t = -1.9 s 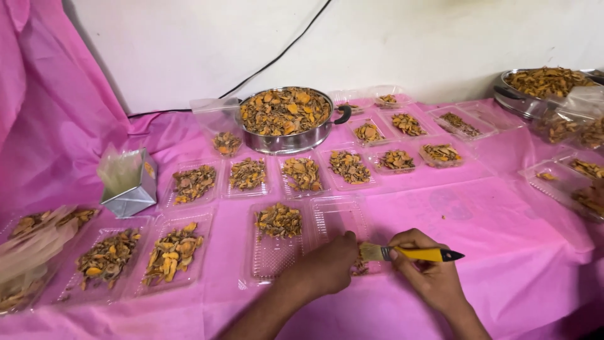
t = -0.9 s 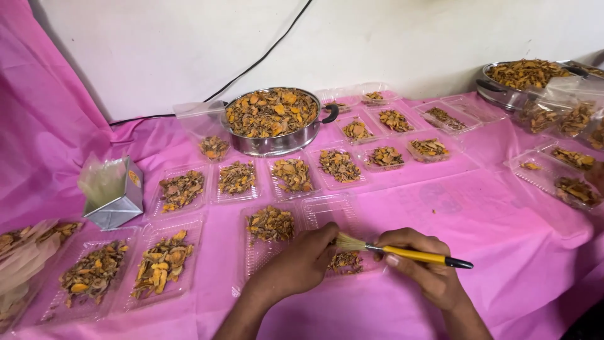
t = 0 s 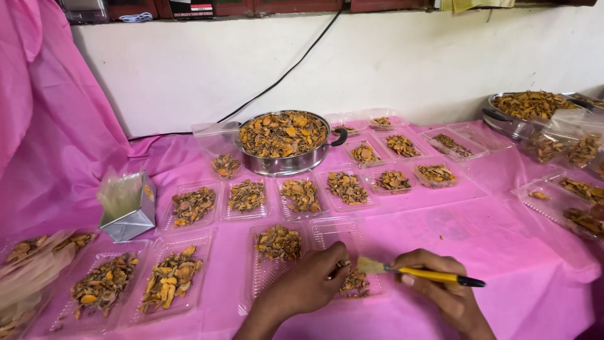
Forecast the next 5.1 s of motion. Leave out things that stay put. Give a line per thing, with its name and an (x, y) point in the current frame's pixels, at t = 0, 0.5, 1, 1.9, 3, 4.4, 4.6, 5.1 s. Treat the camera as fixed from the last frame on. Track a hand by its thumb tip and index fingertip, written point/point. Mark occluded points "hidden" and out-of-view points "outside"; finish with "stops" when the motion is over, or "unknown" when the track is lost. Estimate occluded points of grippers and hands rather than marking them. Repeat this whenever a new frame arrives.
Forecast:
yellow-handled paintbrush with black tip: (420, 274) (414, 270) (406, 291) (392, 299) (408, 297) hidden hidden (419, 266)
left hand: (348, 271)/(341, 269) (350, 255)/(344, 263) (347, 246)/(344, 256) (349, 246)/(348, 254) (344, 247)/(344, 256) (275, 237)/(279, 239) (300, 251)/(295, 263) (321, 266)/(319, 273)
right hand: (405, 280)/(392, 268) (399, 267)/(391, 253) (389, 291)/(384, 274) (375, 292)/(379, 278) (391, 292)/(393, 277) unknown

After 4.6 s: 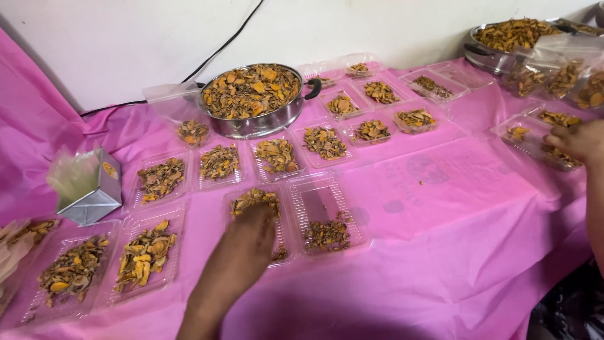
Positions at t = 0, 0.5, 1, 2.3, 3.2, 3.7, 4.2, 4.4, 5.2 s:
yellow-handled paintbrush with black tip: hidden (398, 217) (367, 212) (379, 208) (388, 210) (373, 232) (376, 230) (382, 224) (386, 238)
left hand: (274, 218)/(270, 230) (299, 229)/(298, 237) (294, 238)/(298, 230) (341, 233)/(326, 227) (330, 240)/(335, 204) (330, 239)/(336, 225) (337, 238)/(340, 229) (348, 235)/(342, 225) (323, 207)/(320, 220)
right hand: (551, 137)/(542, 134) (400, 215)/(397, 209) (350, 218)/(345, 215) (364, 200)/(364, 204) (373, 202)/(371, 201) (359, 223)/(356, 224) (358, 218)/(358, 224) (368, 214)/(364, 217) (374, 232)/(374, 220)

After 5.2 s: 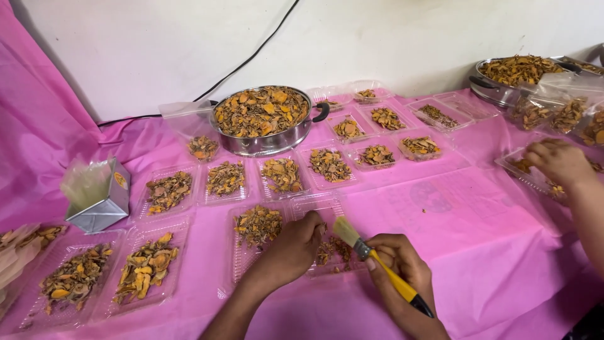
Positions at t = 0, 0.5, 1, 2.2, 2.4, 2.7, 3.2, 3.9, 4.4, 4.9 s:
yellow-handled paintbrush with black tip: (382, 266) (384, 260) (372, 264) (382, 262) (368, 271) (367, 270) (384, 265) (377, 264) (370, 270) (386, 262)
left hand: (320, 230)/(316, 243) (321, 244)/(317, 249) (323, 244)/(320, 250) (316, 236)/(318, 243) (321, 234)/(319, 242) (322, 235)/(327, 240) (319, 227)/(319, 237) (323, 227)/(325, 236) (324, 229)/(326, 235) (330, 228)/(328, 238)
right hand: (371, 260)/(371, 247) (370, 255)/(369, 246) (359, 263)/(358, 253) (368, 257)/(367, 248) (357, 265)/(353, 254) (358, 264)/(354, 254) (369, 257)/(369, 247) (364, 258)/(364, 248) (361, 260)/(357, 253) (373, 258)/(373, 247)

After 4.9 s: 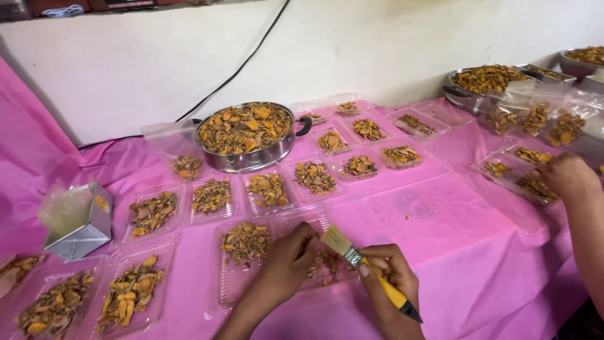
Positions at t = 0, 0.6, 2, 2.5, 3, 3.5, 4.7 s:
yellow-handled paintbrush with black tip: (371, 274) (372, 273) (338, 259) (337, 264) (353, 245) (370, 257) (366, 274)
left hand: (316, 243)/(314, 252) (307, 253)/(307, 259) (303, 308)/(284, 274) (297, 309)/(283, 284) (302, 291)/(291, 279) (337, 288)/(326, 271) (314, 288)/(313, 254)
right hand: (359, 271)/(358, 259) (357, 268)/(354, 260) (327, 272)/(314, 268) (333, 274)/(322, 276) (344, 257)/(331, 251) (359, 258)/(350, 248) (357, 274)/(350, 264)

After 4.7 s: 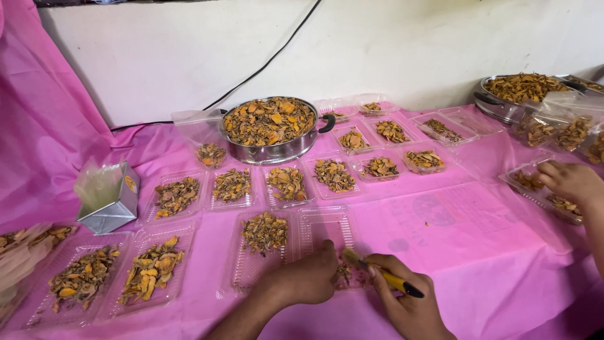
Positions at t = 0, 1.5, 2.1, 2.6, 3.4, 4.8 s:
yellow-handled paintbrush with black tip: (382, 274) (381, 278) (380, 259) (378, 268) (397, 275) (382, 279)
left hand: (328, 283)/(328, 250) (321, 282)/(343, 264) (323, 284)/(326, 248) (324, 280)/(338, 272) (324, 259)/(326, 263) (327, 239)/(326, 247)
right hand: (372, 273)/(366, 263) (370, 271)/(362, 266) (368, 257)/(360, 251) (367, 262)/(358, 259) (397, 268)/(380, 260) (384, 277)/(370, 263)

